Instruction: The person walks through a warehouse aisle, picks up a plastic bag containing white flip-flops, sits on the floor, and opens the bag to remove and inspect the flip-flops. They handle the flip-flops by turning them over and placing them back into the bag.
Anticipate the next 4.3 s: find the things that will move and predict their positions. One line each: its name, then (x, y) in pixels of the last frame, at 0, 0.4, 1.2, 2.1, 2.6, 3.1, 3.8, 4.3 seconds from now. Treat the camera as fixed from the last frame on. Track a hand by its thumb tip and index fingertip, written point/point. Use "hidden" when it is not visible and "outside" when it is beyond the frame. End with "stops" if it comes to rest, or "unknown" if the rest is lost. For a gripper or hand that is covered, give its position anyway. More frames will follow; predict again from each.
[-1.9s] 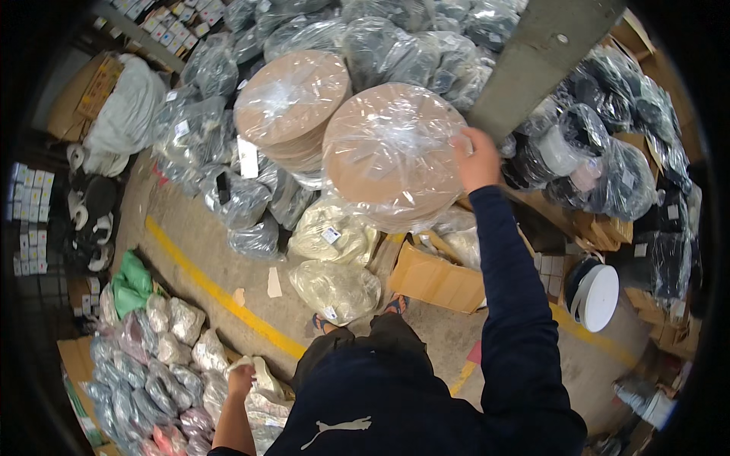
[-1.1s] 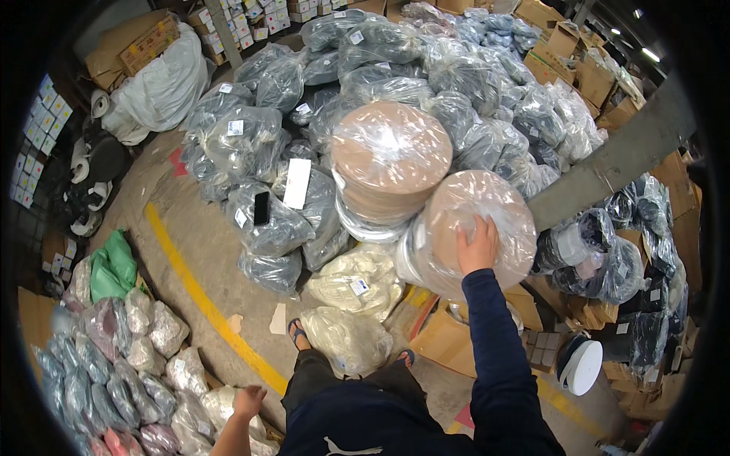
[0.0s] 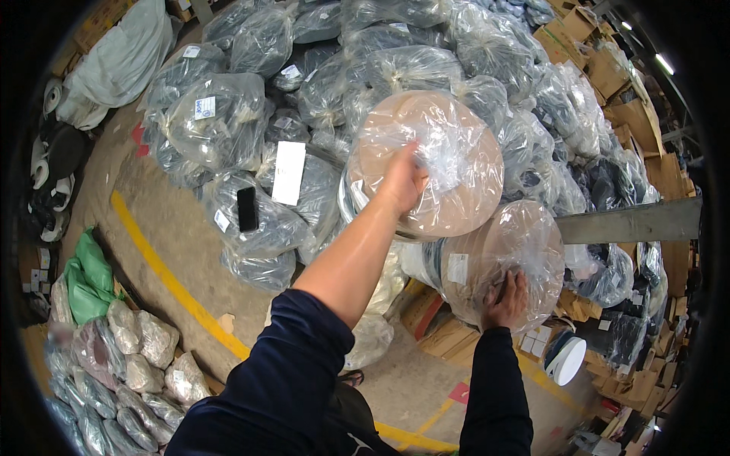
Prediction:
plastic-wrapped brown rolls: (504, 266) (507, 264) (510, 266) (489, 283) stops
black smartphone: (248, 209) (248, 209) (248, 209) (248, 209) (248, 209) (267, 244) (245, 432) outside
clipped white papers: (289, 173) (289, 173) (289, 173) (289, 173) (289, 173) (296, 173) (226, 271) (184, 370)
left hand: (421, 139)/(431, 144) (413, 161)/(400, 158) (421, 76)/(403, 81) (233, 429)/(227, 423) (223, 229)/(223, 226) (296, 173)/(277, 161) (223, 265)/(226, 257) (177, 356)/(177, 344)
right hand: (493, 290)/(511, 272) (489, 290)/(509, 272) (488, 283)/(508, 267) (362, 412)/(366, 405) (257, 260)/(276, 234) (263, 269)/(285, 245) (228, 434)/(253, 446) outside

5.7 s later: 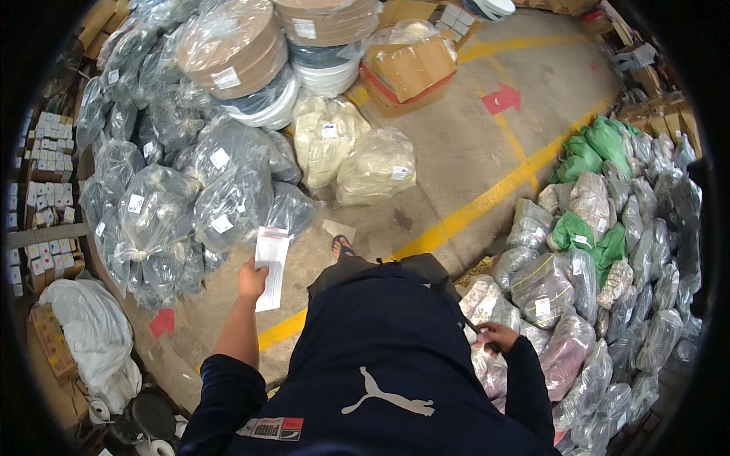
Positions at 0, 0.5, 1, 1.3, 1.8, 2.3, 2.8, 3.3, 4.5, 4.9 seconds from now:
black smartphone: (471, 326) (454, 315) (458, 324) (457, 319) hidden hidden hidden hidden hidden hidden
clipped white papers: (270, 268) (259, 260) (255, 262) (267, 254) (368, 254) (390, 268) (505, 244) (466, 189) hidden hidden
clear bag of cream flip-flop soles: (376, 165) (376, 165) (376, 165) (376, 165) (376, 165) (376, 165) (376, 165) (376, 165) (411, 259) (409, 260)
left hand: (265, 268)/(262, 262) (253, 259)/(251, 254) (249, 259)/(248, 252) (259, 249)/(258, 242) (351, 259)/(340, 252) (389, 276)/(380, 278) (507, 249)/(504, 253) (467, 193)/(466, 193) (443, 188)/(433, 189) (444, 203)/(433, 206)
right hand: (478, 336)/(475, 331) (452, 316)/(454, 319) (456, 331)/(455, 320) (452, 323)/(445, 323) (477, 309)/(477, 307) (538, 176)/(536, 176) (419, 102)/(417, 102) (375, 136)/(367, 132) (454, 251)/(451, 249) (453, 254)/(445, 252)

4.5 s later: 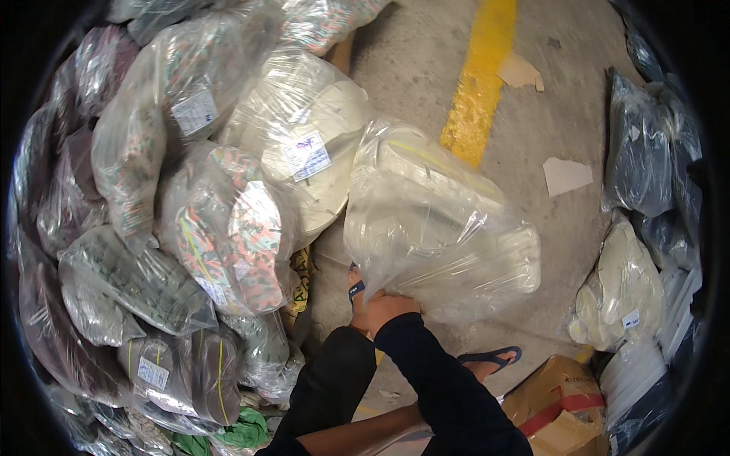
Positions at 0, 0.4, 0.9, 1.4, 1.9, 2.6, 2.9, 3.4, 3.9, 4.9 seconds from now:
clipped white papers: hidden hidden (464, 419) (461, 423) (454, 423) (422, 420) (410, 423) outside (212, 420) (188, 377)
clear bag of cream flip-flop soles: (439, 222) (447, 220) (466, 171) (454, 174) (462, 176) (468, 213) (469, 206) (481, 237) (543, 397) hidden
left hand: (487, 401)/(494, 378) (483, 404)/(493, 373) (456, 421)/(462, 412) (451, 426)/(457, 417) (446, 424)/(450, 415) (438, 416)/(442, 407) (440, 409)/(447, 398) outside (207, 425)/(205, 412) (181, 382)/(187, 369)
right hand: (376, 308)/(384, 303) (380, 312)/(394, 296) (461, 176)/(483, 129) (477, 166)/(492, 128) (503, 230)/(524, 218) (463, 280)/(482, 270) (466, 250)/(478, 240) (491, 315)/(488, 305) outside/(540, 440) unknown

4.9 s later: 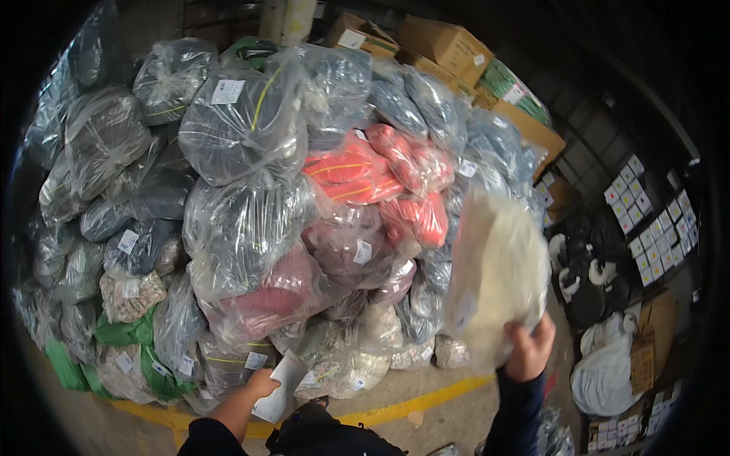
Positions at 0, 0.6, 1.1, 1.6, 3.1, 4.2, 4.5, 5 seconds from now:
clipped white papers: (281, 386) (296, 427) (309, 455) outside outside (373, 403) (373, 411) (370, 416)
clear bag of cream flip-flop soles: (496, 274) (423, 115) (425, 118) hidden (430, 139) stops
left hand: (278, 385)/(272, 379) outside outside outside (294, 454)/(293, 449) (356, 410)/(357, 401) (369, 413)/(366, 407) (369, 417)/(364, 410)
right hand: (516, 333)/(516, 321) (393, 146)/(410, 117) (440, 130)/(454, 112) (468, 193)/(475, 181) outside (376, 405)/(371, 409) (389, 424)/(384, 429) (389, 426)/(384, 421)

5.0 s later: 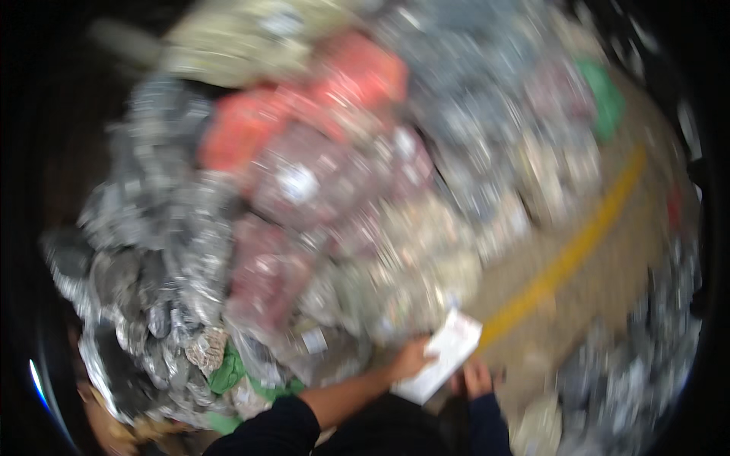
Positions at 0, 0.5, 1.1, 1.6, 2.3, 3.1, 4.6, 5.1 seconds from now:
clipped white papers: (440, 357) (463, 381) (445, 385) (435, 381) (442, 379) (467, 287) (461, 393) (501, 404)
clear bag of white flip-flop soles: (447, 279) (447, 279) (433, 259) (449, 280) (460, 285) (445, 285) (450, 346) (446, 354)
left hand: (437, 360)/(434, 350) (453, 324)/(463, 306) (457, 305)/(462, 293) (467, 314)/(471, 310) (460, 320)/(479, 311) (433, 272)/(422, 263) (455, 333)/(449, 322) (455, 399)/(450, 396)
right hand: (468, 363)/(466, 355) (468, 379)/(463, 376) (457, 380)/(448, 377) (449, 374)/(444, 372) (457, 364)/(446, 366) (474, 270)/(482, 267) (474, 383)/(477, 380) (516, 389)/(510, 392)

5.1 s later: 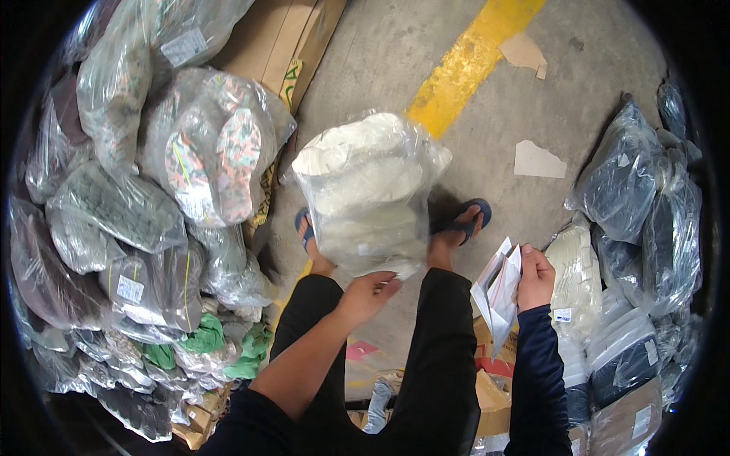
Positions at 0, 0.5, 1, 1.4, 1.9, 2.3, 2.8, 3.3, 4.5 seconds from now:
clipped white papers: (497, 294) (355, 297) (298, 317) (425, 320) (680, 280) (680, 272) (680, 272) hidden hidden
clear bag of white flip-flop soles: (368, 194) (368, 196) (368, 196) (368, 196) (368, 196) (368, 196) (368, 196) (368, 203) (402, 240)
left hand: (401, 288)/(395, 277) (351, 301)/(357, 290) (291, 314)/(297, 301) (288, 318)/(288, 315) (366, 370)/(355, 362) (381, 370)/(372, 364) (400, 347)/(396, 336) (296, 179)/(288, 171) (352, 206)/(339, 221)
right hand: (525, 248)/(512, 253) (406, 262)/(395, 273) (318, 313)/(317, 306) (438, 322)/(444, 310) (682, 287)/(678, 285) (666, 288)/(661, 287) (429, 243)/(437, 226) (387, 157)/(399, 131) (465, 250)/(463, 263)

